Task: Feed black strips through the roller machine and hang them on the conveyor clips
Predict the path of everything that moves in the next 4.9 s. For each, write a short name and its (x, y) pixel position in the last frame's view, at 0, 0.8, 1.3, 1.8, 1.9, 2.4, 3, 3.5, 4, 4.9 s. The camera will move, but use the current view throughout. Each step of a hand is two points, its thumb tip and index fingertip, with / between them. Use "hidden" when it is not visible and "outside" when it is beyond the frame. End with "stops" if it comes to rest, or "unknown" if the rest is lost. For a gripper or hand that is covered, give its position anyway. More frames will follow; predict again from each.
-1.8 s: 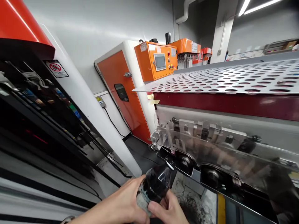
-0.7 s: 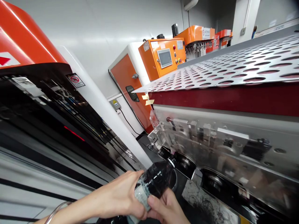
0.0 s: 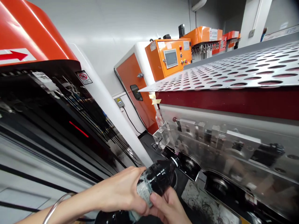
left hand: (145, 215)/(152, 195) (143, 215)/(151, 195) (144, 213)/(152, 195) (145, 213)/(152, 195) (146, 213)/(152, 195) (145, 216)/(152, 194) (147, 216)/(152, 191) (149, 216)/(154, 190) (147, 216)/(154, 190) (150, 213)/(159, 187)

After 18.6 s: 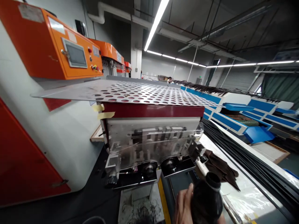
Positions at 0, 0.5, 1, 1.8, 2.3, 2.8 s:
plastic bottle of black liquid: hidden hidden (215, 177) (223, 168) (236, 168) (213, 143)
small round bottle cap: hidden (197, 140) (200, 139) (252, 150) (267, 151) (231, 130)

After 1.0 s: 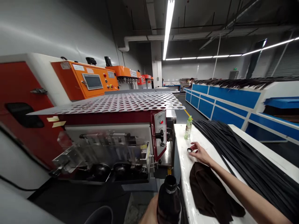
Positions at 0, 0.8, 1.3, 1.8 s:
plastic bottle of black liquid: (169, 203) (187, 196) (193, 200) (193, 158)
small round bottle cap: (190, 151) (205, 179) (212, 185) (206, 143)
left hand: outside/(174, 195) outside/(188, 193) outside/(203, 205) (192, 163)/(191, 153)
right hand: (190, 153)/(190, 144) (214, 188)/(200, 175) (222, 194)/(202, 184) (203, 140)/(207, 144)

